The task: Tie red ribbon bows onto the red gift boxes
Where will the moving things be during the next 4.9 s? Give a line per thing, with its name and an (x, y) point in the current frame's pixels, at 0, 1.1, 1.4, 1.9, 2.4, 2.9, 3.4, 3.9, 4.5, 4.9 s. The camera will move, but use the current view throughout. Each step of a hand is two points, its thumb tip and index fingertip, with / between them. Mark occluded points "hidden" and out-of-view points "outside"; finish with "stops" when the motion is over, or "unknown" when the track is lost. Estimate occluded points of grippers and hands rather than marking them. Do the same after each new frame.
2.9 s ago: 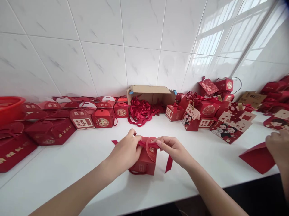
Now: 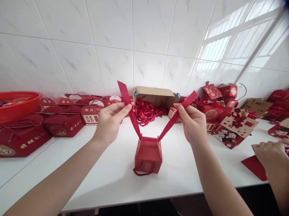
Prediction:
red satin ribbon: (148, 139) (156, 107) (151, 116) (150, 116) (149, 140) (150, 144) (148, 144) (149, 144) stops
left hand: (132, 106)/(131, 103) (155, 108)/(155, 114) (154, 113)/(154, 109) (147, 111)/(152, 108) (115, 134)/(118, 130) (129, 140)/(128, 139) (144, 144)/(144, 142) (146, 145)/(138, 140) (146, 146)/(131, 147) (143, 144)/(136, 136)
right hand: (180, 107)/(176, 104) (163, 106)/(159, 104) (158, 114)/(152, 112) (162, 118)/(152, 116) (196, 142)/(191, 142) (208, 139)/(207, 133) (152, 154)/(154, 134) (159, 142)/(162, 149) (163, 144)/(164, 159) (166, 142)/(167, 149)

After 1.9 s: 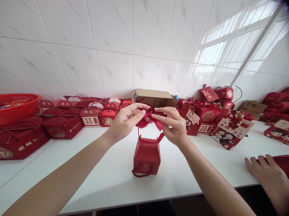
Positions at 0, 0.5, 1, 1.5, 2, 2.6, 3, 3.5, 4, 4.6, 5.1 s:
red satin ribbon: (149, 117) (148, 141) (149, 145) (147, 145) (148, 145) (148, 147) (149, 146) (154, 143) (148, 142) (143, 141) (148, 137)
left hand: (146, 112)/(150, 110) (115, 136)/(118, 132) (129, 141)/(128, 140) (143, 145)/(143, 144) (145, 146)/(137, 141) (145, 147)/(130, 148) (142, 146)/(135, 138) (147, 138)/(146, 130) (142, 139)/(139, 133) (142, 141)/(128, 147) (150, 135)/(148, 136)
right hand: (160, 119)/(151, 118) (193, 143)/(189, 143) (205, 140)/(204, 134) (150, 155)/(153, 135) (158, 143)/(161, 151) (162, 145)/(163, 160) (164, 143)/(165, 150) (156, 145)/(154, 140) (151, 143)/(148, 144) (146, 141)/(145, 143) (146, 141)/(147, 150)

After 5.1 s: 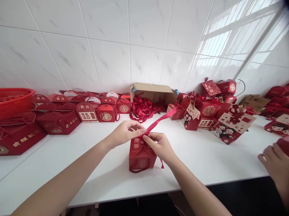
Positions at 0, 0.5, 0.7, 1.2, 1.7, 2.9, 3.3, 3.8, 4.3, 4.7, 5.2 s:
red gift box with double-happiness panel: (142, 155) (142, 155) (142, 155) (142, 155) (135, 157) stops
red satin ribbon: (146, 133) (144, 138) (143, 139) (143, 138) (143, 138) (140, 145) (139, 146) (139, 147) (139, 145) stops
left hand: (147, 130)/(146, 131) (142, 140)/(140, 140) (142, 139)/(140, 140) (141, 137)/(141, 138) (142, 137)/(142, 137) (137, 141)/(139, 143) (134, 140)/(134, 142) (136, 145)/(132, 146) (139, 140)/(132, 139) (138, 143)/(134, 141) (138, 141)/(132, 144)
right hand: (144, 137)/(145, 146) (146, 136)/(151, 136) (145, 141)/(141, 139) (143, 141)/(141, 144) (143, 138)/(140, 140) (146, 139)/(139, 141) (148, 146)/(135, 150) (147, 146)/(136, 151) (147, 145)/(137, 151) (147, 142)/(142, 137) (146, 142)/(143, 142)

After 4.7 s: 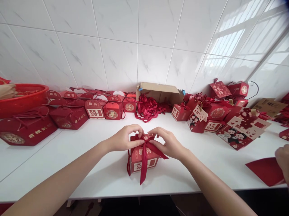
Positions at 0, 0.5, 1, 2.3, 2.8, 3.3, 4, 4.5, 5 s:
left hand: (144, 141)/(140, 139) (144, 139)/(138, 142) (152, 140)/(147, 143) (150, 142)/(146, 142) (150, 140)/(145, 143) (150, 142)/(145, 144) (149, 144)/(141, 145) (147, 142)/(143, 144) (145, 138)/(144, 142)
right hand: (153, 141)/(148, 136) (152, 141)/(149, 141) (152, 137)/(151, 139) (155, 144)/(155, 141) (149, 142)/(156, 149) (152, 136)/(158, 146) stops

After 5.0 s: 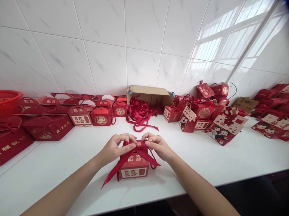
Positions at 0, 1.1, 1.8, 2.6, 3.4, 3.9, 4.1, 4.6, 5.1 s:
red gift box with double-happiness panel: (134, 163) (134, 164) (135, 164) (136, 164) (153, 156) (205, 137) stops
red satin ribbon: (138, 148) (140, 150) (139, 150) (137, 151) (150, 145) (201, 126) (206, 126) stops
red gift box with round gold emblem: (102, 116) (102, 116) (102, 116) (102, 116) (102, 116) (102, 115) (105, 116) (118, 136) (133, 145)
red satin ribbon: (143, 127) (143, 127) (143, 127) (143, 127) (143, 127) (143, 127) (143, 127) (142, 126) (162, 130)
left hand: (136, 144)/(135, 149) (141, 151)/(140, 150) (141, 153)/(136, 156) (130, 136)/(130, 150) (130, 134)/(132, 128) (112, 116)/(99, 110) (112, 114)/(101, 111) (116, 140)/(115, 128) (125, 123)/(126, 121)
right hand: (145, 143)/(151, 150) (146, 144)/(153, 151) (147, 143)/(155, 149) (146, 136)/(147, 138) (157, 141)/(156, 143) (202, 118)/(201, 120) (171, 126)/(169, 127) (156, 118)/(154, 119) (182, 86)/(174, 97)

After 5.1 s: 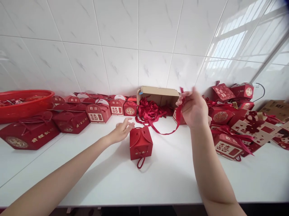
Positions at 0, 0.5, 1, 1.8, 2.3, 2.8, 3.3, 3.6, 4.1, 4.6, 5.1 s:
red satin ribbon: (169, 131) (163, 145) (162, 146) (159, 117) (148, 132) (146, 134) (127, 122) (140, 135) (143, 135) (146, 135) (146, 137)
left hand: (134, 122)/(135, 120) (141, 134)/(142, 132) (142, 131)/(143, 133) (138, 139)/(132, 138) (138, 127)/(137, 125) (139, 127)/(138, 131) (103, 107)/(101, 110) (139, 126)/(136, 129) (134, 134)/(129, 138) (133, 133)/(125, 138) (127, 137)/(125, 141)
right hand: (194, 86)/(185, 98) (148, 128)/(158, 133) (145, 129)/(152, 136) (189, 105)/(189, 107) (141, 126)/(149, 133) (139, 130)/(148, 133) (152, 119)/(152, 122) (154, 135)/(156, 133) (158, 133)/(165, 141) (161, 134)/(172, 137) (164, 138)/(167, 138)

